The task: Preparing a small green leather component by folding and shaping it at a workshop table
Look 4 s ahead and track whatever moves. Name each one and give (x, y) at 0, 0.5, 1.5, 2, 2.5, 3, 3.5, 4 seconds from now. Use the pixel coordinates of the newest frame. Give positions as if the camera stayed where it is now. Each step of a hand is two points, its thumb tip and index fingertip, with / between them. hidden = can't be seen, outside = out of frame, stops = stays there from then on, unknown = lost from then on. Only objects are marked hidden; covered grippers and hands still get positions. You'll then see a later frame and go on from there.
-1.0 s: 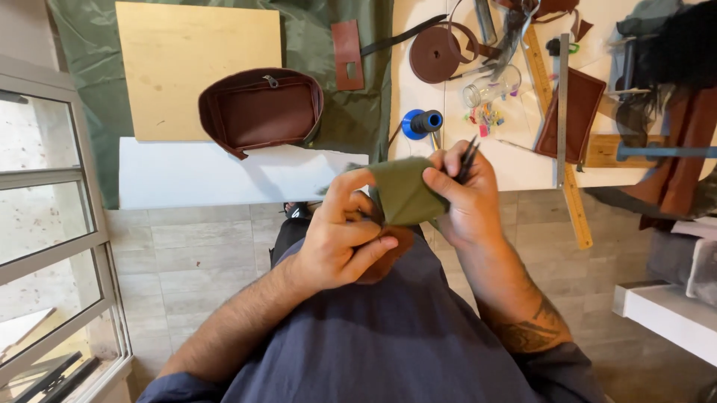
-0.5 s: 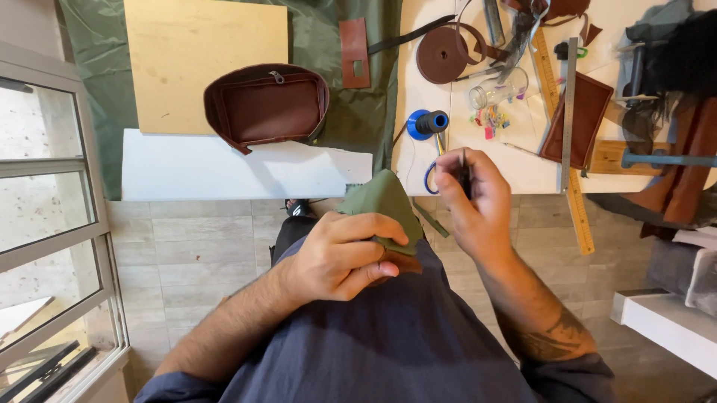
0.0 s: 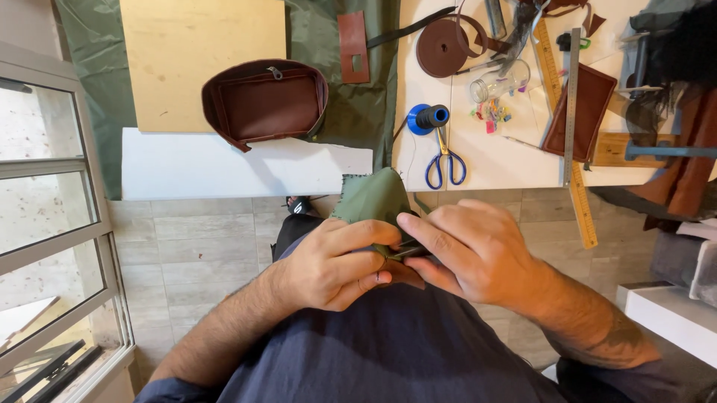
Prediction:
green lining stitched to brown leather piece: (375, 208) (373, 206) (364, 190) (392, 187) (390, 181) (376, 166) stops
black thread snips: (408, 250) (401, 249) (434, 170) (468, 169) (456, 158) (408, 220) (385, 209) (384, 210)
left hand: (395, 274)/(380, 274) (391, 276)/(381, 269) (385, 254)/(366, 256) (369, 215)/(356, 225) (370, 225)/(351, 234) (373, 234)/(347, 244) stops
right hand: (410, 259)/(397, 216) (405, 258)/(392, 223) (398, 181)/(415, 175) (415, 173)/(448, 177) (414, 163)/(437, 168) (393, 229)/(402, 191) (387, 214)/(396, 201) (385, 215)/(395, 202)

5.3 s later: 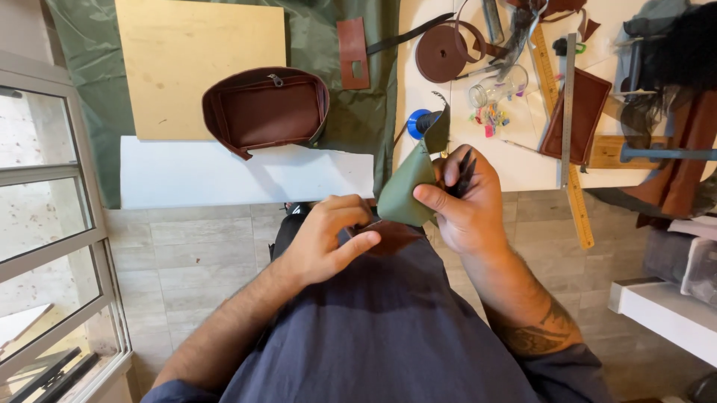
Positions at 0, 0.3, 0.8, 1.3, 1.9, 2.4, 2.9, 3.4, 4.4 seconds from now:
green lining stitched to brown leather piece: (403, 199) (396, 198) (388, 188) (390, 195) (397, 202) (409, 204) (402, 223) (378, 229) (377, 216)
black thread snips: (463, 175) (470, 164) (426, 225) (398, 235) (469, 193) (471, 197) (441, 201) (398, 263) (391, 259)
left hand: (378, 236)/(363, 237) (384, 235)/(366, 239) (393, 257)/(369, 262) (397, 263)/(371, 265) (402, 273)/(374, 275) (392, 252)/(361, 260) (402, 278)/(377, 289) (397, 285)/(371, 293) (391, 277)/(380, 275)
right hand: (412, 188)/(452, 184) (421, 169)/(456, 172) (407, 234)/(418, 197) (403, 239)/(409, 224) (445, 198)/(452, 189) (426, 200)/(468, 199) (411, 201)/(430, 200) (400, 265)/(406, 246) (400, 255)/(411, 253)

